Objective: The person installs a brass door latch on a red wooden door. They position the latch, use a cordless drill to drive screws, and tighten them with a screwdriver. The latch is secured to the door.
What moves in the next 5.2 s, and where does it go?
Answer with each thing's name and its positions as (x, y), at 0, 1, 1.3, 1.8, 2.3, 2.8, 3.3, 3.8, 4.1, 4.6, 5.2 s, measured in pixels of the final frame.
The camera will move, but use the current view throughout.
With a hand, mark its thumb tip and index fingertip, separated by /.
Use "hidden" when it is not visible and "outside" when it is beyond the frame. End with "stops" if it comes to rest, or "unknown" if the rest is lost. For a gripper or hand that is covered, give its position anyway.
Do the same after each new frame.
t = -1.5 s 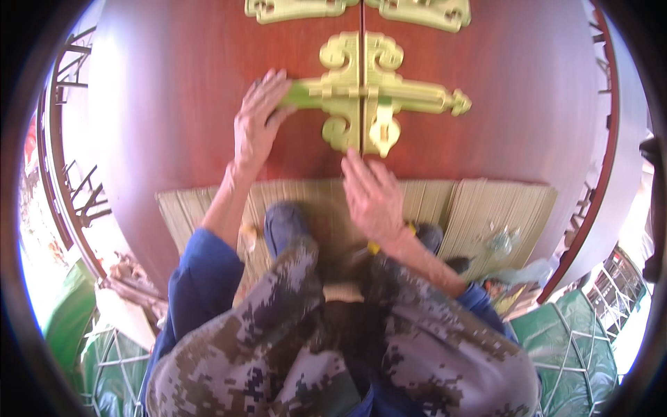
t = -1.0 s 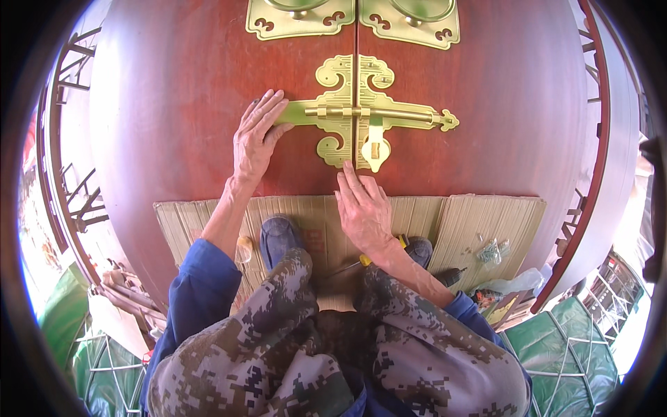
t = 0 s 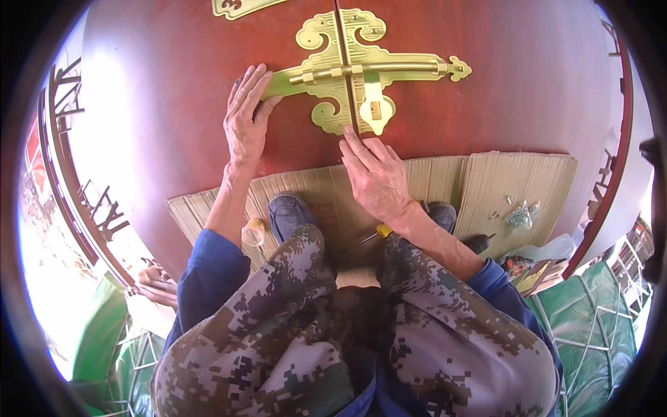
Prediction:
brass door latch: (337, 73) (323, 80) (325, 78) (330, 76) (337, 71) (342, 75) (342, 74) stops
left hand: (275, 95)/(269, 72) (262, 104)/(259, 76) unknown
right hand: (352, 166)/(346, 143) (348, 175)/(341, 148) (351, 175)/(342, 147) (351, 176)/(349, 149) (363, 149)/(374, 148) (358, 139)/(379, 144) stops

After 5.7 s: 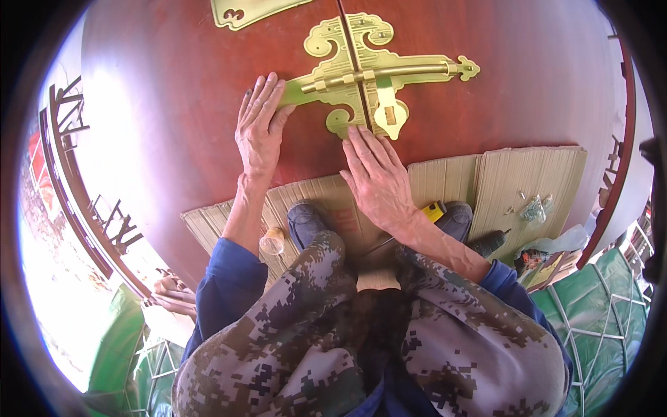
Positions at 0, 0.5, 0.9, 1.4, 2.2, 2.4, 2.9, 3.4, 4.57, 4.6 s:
left hand: (290, 104)/(284, 81) (281, 108)/(276, 84) (324, 118)/(294, 67) (329, 120)/(303, 66) (330, 124)/(300, 66) (332, 124)/(302, 66) (279, 115)/(256, 79) (267, 112)/(257, 87) (328, 108)/(324, 28) (328, 107)/(322, 28)
right hand: (347, 172)/(348, 142) (341, 177)/(344, 147) (347, 174)/(345, 145) (355, 174)/(350, 148) (413, 123)/(406, 135) (379, 171)/(375, 153) (357, 174)/(352, 139) unknown

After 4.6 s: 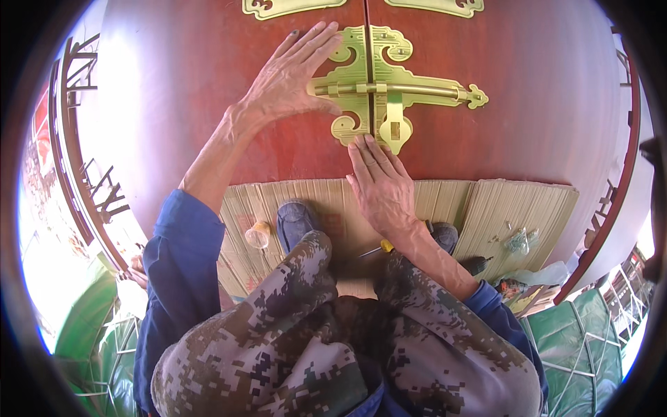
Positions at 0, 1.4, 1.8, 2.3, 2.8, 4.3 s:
right hand: (355, 177)/(355, 145) (364, 175)/(370, 150) (366, 173)/(367, 150) (378, 166)/(376, 156) (409, 128)/(400, 144) (492, 219)/(490, 214)

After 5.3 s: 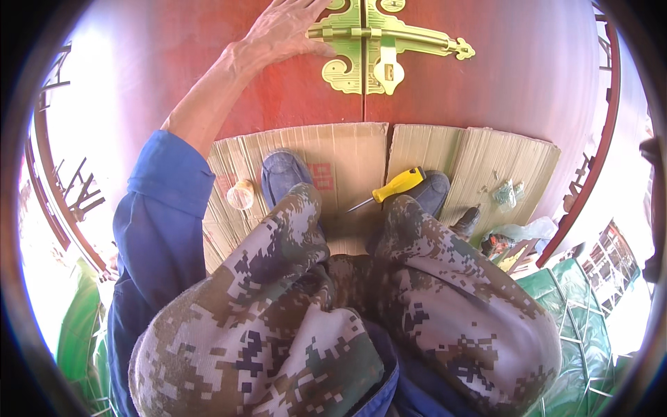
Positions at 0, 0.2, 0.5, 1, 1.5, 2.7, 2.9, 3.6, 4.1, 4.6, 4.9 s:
orange cordless drill with screwdriver bit: (464, 225) (502, 237) (472, 170) (426, 130) (484, 228) (451, 209) (451, 209) hidden hidden hidden hidden
orange cordless drill with twist bit: (498, 245) hidden hidden hidden hidden hidden (541, 273) (428, 130) (427, 127) (396, 128) (390, 129)
right hand: (474, 248)/(482, 236) (483, 241)/(488, 224) (450, 196)/(451, 173) (420, 174)/(420, 164) (471, 248)/(489, 227) (496, 255)/(512, 244) (510, 247)/(524, 231) (414, 163)/(416, 146) (414, 161)/(417, 146) (393, 160)/(408, 128) (393, 162)/(416, 137)

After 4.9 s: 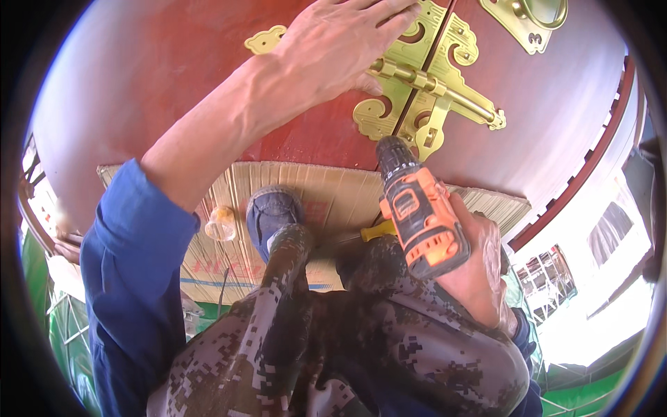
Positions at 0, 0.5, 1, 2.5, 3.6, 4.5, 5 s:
orange cordless drill with twist bit: (421, 214) (421, 218) (416, 219) (414, 216) (411, 211) (409, 207) (411, 203)
right hand: (409, 236)/(434, 214) (414, 244)/(439, 216) (416, 240)/(446, 221) (415, 236)/(440, 212) (412, 232)/(443, 210) (406, 229)/(435, 200) (406, 225)/(438, 198)

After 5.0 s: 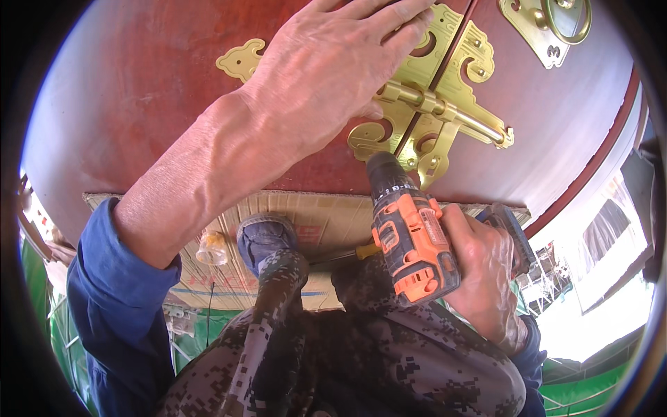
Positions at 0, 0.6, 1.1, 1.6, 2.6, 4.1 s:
orange cordless drill with twist bit: (412, 238) (423, 253) (460, 301) (500, 283) (464, 242) (474, 261)
left hand: (389, 95)/(430, 16) (387, 85)/(427, 15) (367, 82)/outside (361, 86)/outside (318, 216)/(330, 185) (249, 229)/(222, 202)
right hand: (406, 262)/(441, 231) (421, 276)/(454, 250) (446, 302)/(457, 272) (479, 289)/(481, 286) (447, 253)/(463, 252) (447, 226)/(447, 224)

